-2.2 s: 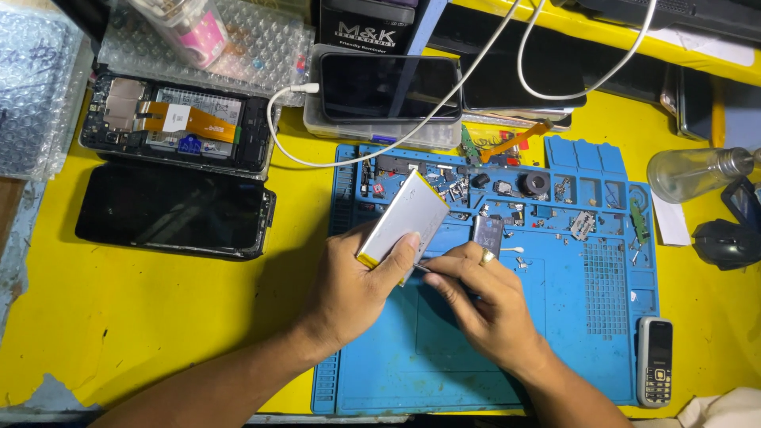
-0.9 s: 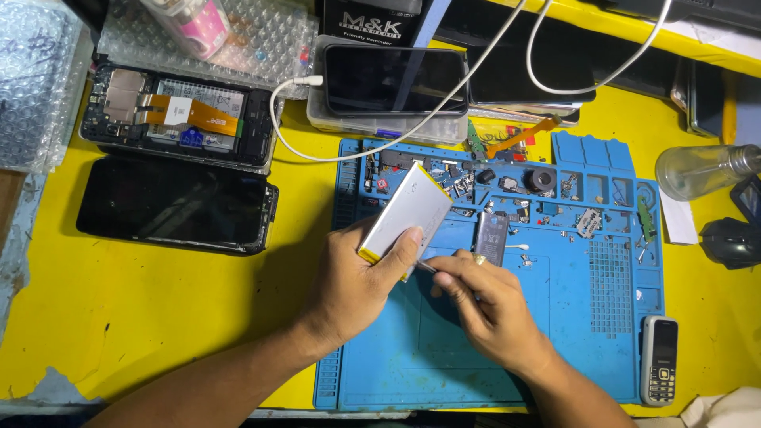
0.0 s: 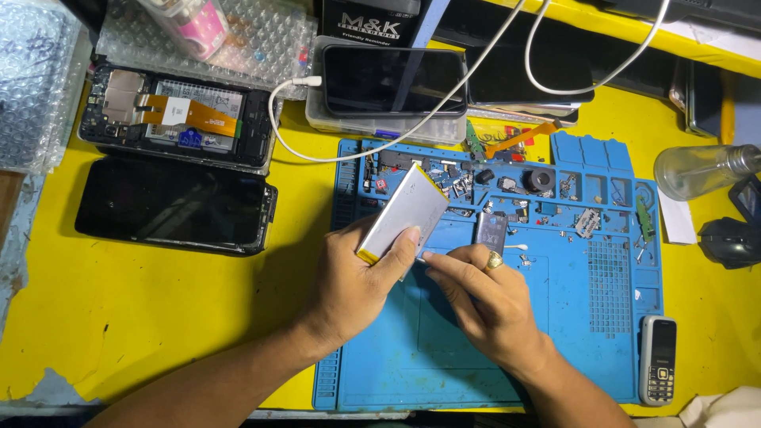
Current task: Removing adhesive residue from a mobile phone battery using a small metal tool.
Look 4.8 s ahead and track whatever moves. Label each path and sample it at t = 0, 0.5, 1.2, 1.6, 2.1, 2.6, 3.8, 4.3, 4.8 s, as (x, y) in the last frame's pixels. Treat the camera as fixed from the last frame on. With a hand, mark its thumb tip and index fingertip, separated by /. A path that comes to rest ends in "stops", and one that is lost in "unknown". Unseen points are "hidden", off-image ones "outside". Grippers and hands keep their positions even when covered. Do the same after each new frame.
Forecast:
silver phone battery with yellow edges: (404, 219) (407, 222) (410, 225) (409, 224) (410, 224) (417, 234) (419, 232) (415, 235) (417, 229)
small thin metal tool: (424, 262) (425, 268) (427, 270) (429, 271) (435, 253) (439, 253) (447, 249) (442, 255) (457, 255)
left hand: (411, 234)/(404, 256) (415, 239)/(411, 249) (416, 242)/(400, 265) (417, 241)/(396, 266) (418, 241)/(409, 264) (423, 257)/(425, 238) (425, 261)/(422, 265) (424, 262)/(423, 256) (424, 258)/(419, 265)
right hand: (436, 274)/(428, 254) (432, 278)/(423, 261) (446, 273)/(433, 261) (441, 278)/(438, 261) (449, 264)/(447, 247) (459, 262)/(450, 241) (454, 260)/(457, 243) (476, 262)/(452, 247) (457, 266)/(465, 249)

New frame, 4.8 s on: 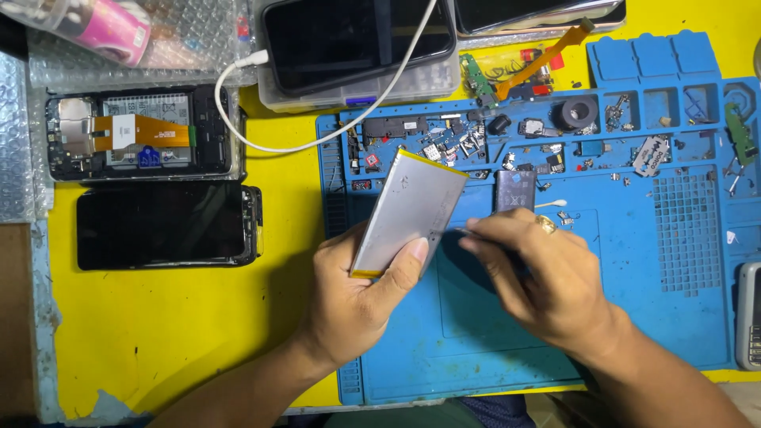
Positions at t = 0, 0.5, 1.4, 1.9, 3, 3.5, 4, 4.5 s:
small thin metal tool: (466, 234) (444, 243) (439, 255) (443, 244) (446, 238) (448, 244) (455, 235) (445, 242)
left hand: (419, 249)/(419, 254) (422, 249)/(421, 244) (422, 249)/(422, 249) (422, 248)/(427, 243) (431, 253)/(428, 237) (438, 258)/(434, 240) (420, 254)/(425, 253) (422, 255)/(429, 236)
right hand: (468, 247)/(474, 227) (483, 246)/(451, 232) (463, 260)/(444, 249) (465, 251)/(448, 233) (481, 246)/(459, 232) (456, 257)/(457, 234) (465, 246)/(468, 227) (480, 246)/(454, 235)

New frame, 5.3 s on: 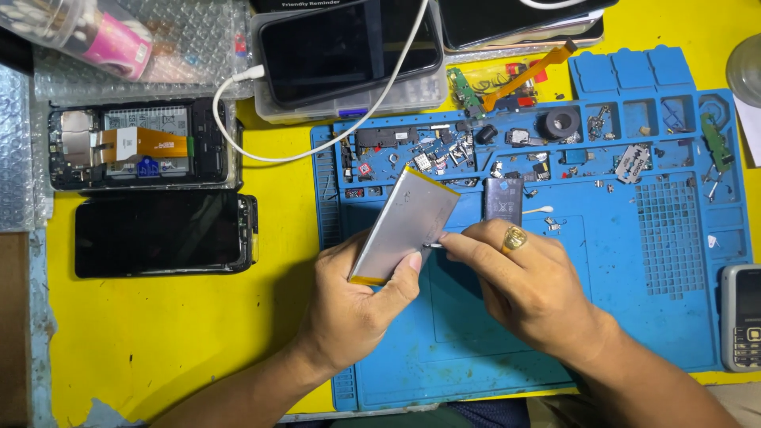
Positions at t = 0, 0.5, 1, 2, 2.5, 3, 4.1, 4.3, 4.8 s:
left hand: (416, 260)/(418, 244) (417, 265)/(420, 255) (415, 260)/(417, 249) (414, 261)/(419, 244) (410, 260)/(415, 245) (411, 259)/(412, 259) (413, 260)/(420, 241) (412, 259)/(414, 249) (400, 254)/(413, 247)
right hand: (480, 247)/(446, 239) (466, 245)/(448, 248) (466, 252)/(447, 236) (467, 256)/(443, 245) (464, 259)/(444, 244) (454, 255)/(449, 237) (475, 259)/(437, 258) (460, 257)/(450, 235) (468, 259)/(455, 248)

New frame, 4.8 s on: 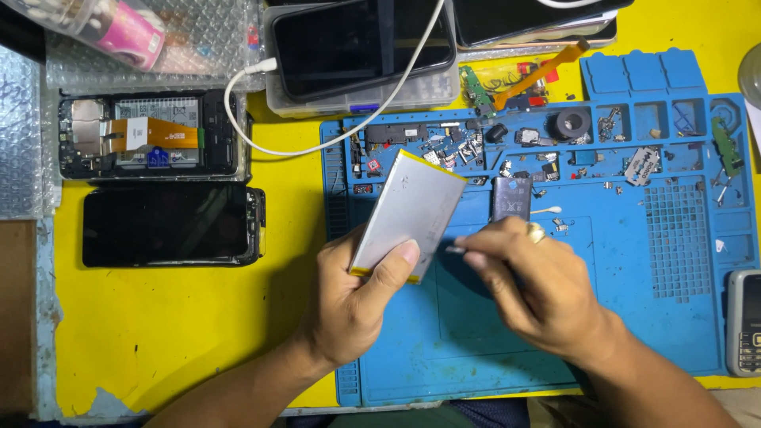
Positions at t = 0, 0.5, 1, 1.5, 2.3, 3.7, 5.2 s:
silver phone battery with yellow edges: (408, 216) (425, 227) (394, 209) (399, 214) (402, 214) stops
small thin metal tool: (457, 250) (572, 201) (437, 253) (432, 253) (434, 253) (427, 268) (428, 265)
left hand: (408, 250)/(421, 243) (416, 253)/(429, 219) (397, 238)/(411, 218) (401, 241)/(412, 216) (406, 242)/(414, 222) stops
right hand: (476, 257)/(463, 245) (534, 195)/(534, 225) (455, 261)/(453, 246) (479, 254)/(447, 244) (476, 255)/(448, 246) (448, 273)/(432, 259) (461, 267)/(440, 254)

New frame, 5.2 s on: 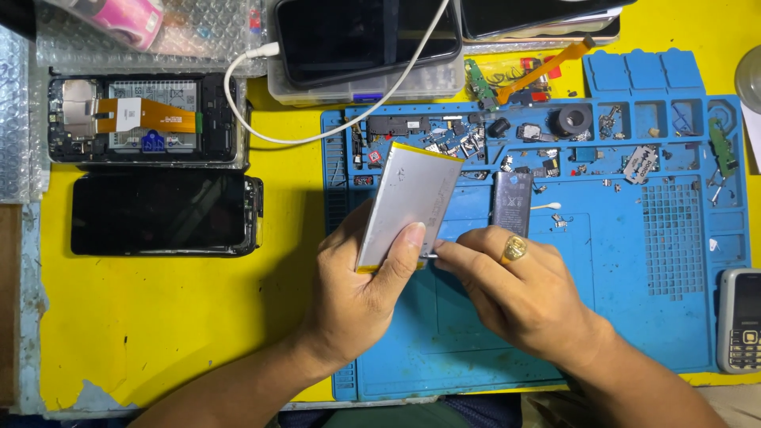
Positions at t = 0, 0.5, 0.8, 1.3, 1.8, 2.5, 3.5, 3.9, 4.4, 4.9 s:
silver phone battery with yellow edges: (409, 209) (411, 211) (407, 208) (413, 210) (445, 259) (398, 212) stops
small thin metal tool: (430, 257) (435, 251) (444, 250) (479, 231) hidden hidden (431, 262) (439, 251) (426, 262) (429, 249)
left hand: (414, 234)/(416, 213) (416, 235)/(418, 224) (413, 232)/(418, 222) (410, 236)/(425, 222) (450, 284)/(441, 285) (383, 213)/(412, 209) (405, 228)/(405, 231) (405, 227)/(407, 214) (405, 225)/(404, 220) (404, 224)/(404, 212)
right hand: (464, 259)/(443, 245) (474, 250)/(446, 245) (461, 260)/(453, 239) (475, 246)/(489, 227) (485, 239)/(483, 232) (484, 263)/(452, 212) (452, 268)/(443, 249) (458, 264)/(449, 243) (464, 267)/(435, 256) (463, 259)/(443, 243)

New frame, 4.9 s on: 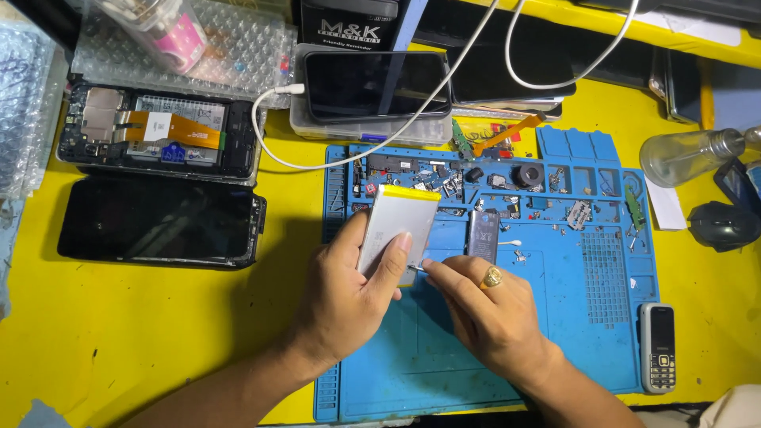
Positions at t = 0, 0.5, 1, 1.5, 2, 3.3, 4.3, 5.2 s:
left hand: (404, 243)/(401, 234) (404, 242)/(403, 229) (407, 245)/(396, 251) (406, 244)/(400, 241) (407, 245)/(398, 249) (402, 241)/(396, 241) (406, 241)/(395, 247) (406, 239)/(402, 235)
right hand: (447, 279)/(432, 263) (447, 279)/(437, 260) (443, 274)/(433, 257) (445, 278)/(442, 261) (445, 280)/(433, 262) (454, 271)/(433, 259) (439, 281)/(430, 264) (446, 284)/(425, 281)

